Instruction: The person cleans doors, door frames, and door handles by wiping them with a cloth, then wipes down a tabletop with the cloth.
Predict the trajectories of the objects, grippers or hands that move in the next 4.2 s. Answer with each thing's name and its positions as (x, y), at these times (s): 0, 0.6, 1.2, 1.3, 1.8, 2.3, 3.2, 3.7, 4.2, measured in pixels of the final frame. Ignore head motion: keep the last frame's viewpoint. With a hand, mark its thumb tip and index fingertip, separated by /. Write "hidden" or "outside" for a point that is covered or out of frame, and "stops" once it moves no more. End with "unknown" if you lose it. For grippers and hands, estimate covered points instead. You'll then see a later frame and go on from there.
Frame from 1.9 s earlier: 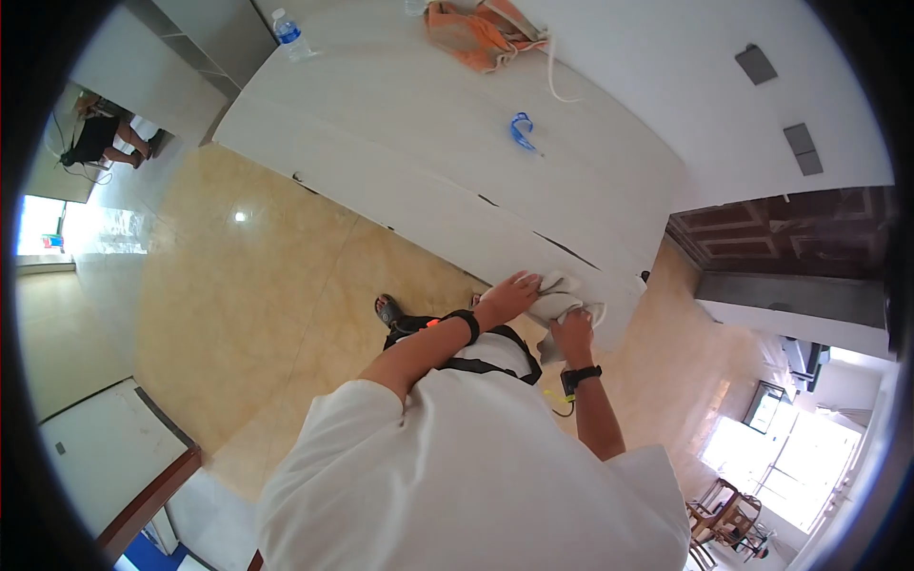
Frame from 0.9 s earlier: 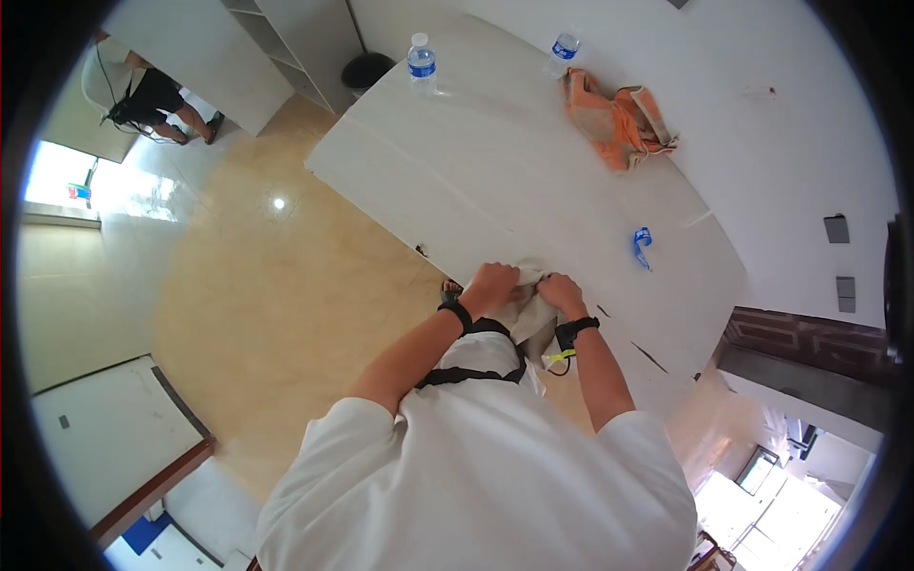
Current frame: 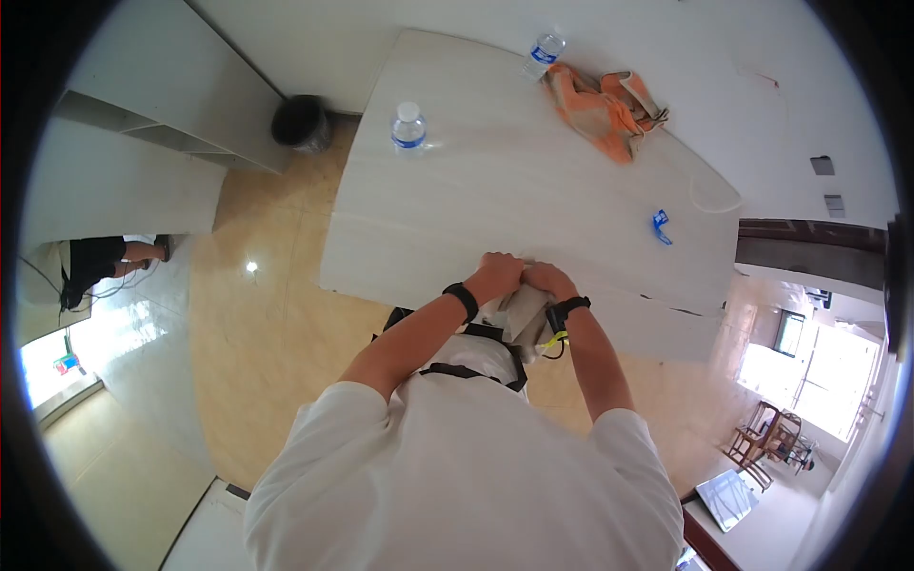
beige cleaning cloth: (523, 304) (350, 258) (440, 264) (449, 253) (505, 237) (416, 238) (381, 211) (460, 210) (579, 241)
left hand: (515, 279)/(512, 275) (322, 230)/(314, 228) (435, 221)/(428, 188) (449, 213)/(440, 181) (527, 230)/(521, 207) (422, 226)/(400, 207) (395, 236)/(389, 200) (460, 238)/(458, 201) (566, 256)/(579, 234)
right hand: (518, 273)/(524, 272) (333, 241)/(342, 236) (452, 222)/(475, 205) (469, 255)/(489, 217) (495, 288)/(516, 261) (434, 249)/(435, 234) (383, 220)/(390, 184) (483, 227)/(485, 204) (590, 256)/(593, 239)

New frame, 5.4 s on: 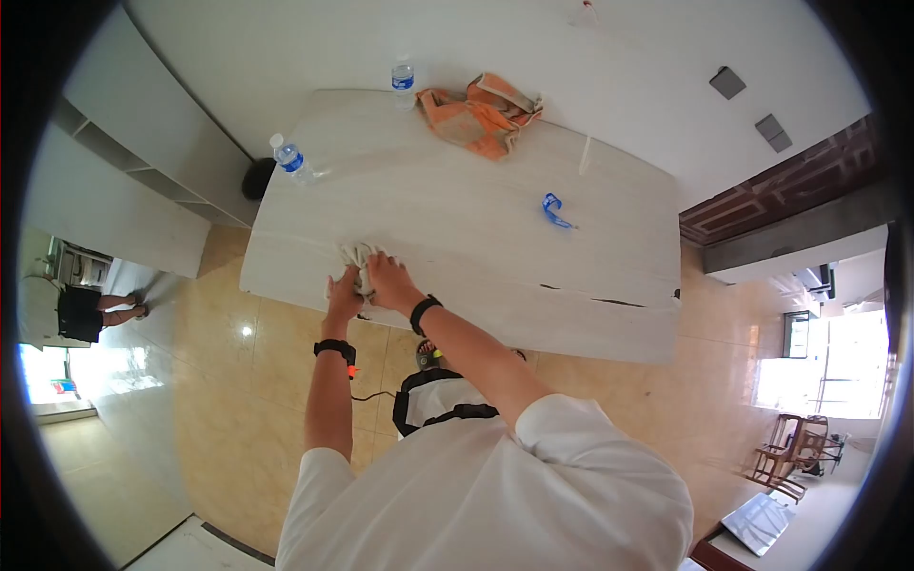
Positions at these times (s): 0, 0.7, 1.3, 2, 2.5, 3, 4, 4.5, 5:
beige cleaning cloth: (360, 268) (582, 254) (625, 279) (571, 256) (665, 276) (662, 305) (641, 348) (664, 350) (635, 345)
blue plastic wrapper strip: (553, 210) (553, 210) (553, 210) (553, 210) (553, 210) (553, 210) (652, 309) (566, 230) (512, 193)
left hand: (364, 293)/(361, 268) (571, 244)/(581, 220) (613, 290)/(613, 268) (569, 274)/(559, 240) (663, 294)/(668, 269) (650, 339)/(656, 314) (640, 333)/(654, 322) (568, 262)/(568, 242) (618, 344)/(621, 312)
right hand: (372, 297)/(374, 254) (576, 260)/(582, 261) (629, 285)/(642, 274) (576, 254)/(582, 241) (669, 276)/(661, 274) (660, 317)/(667, 297) (647, 361)/(654, 337) (671, 362)/(682, 338) (645, 363)/(653, 339)

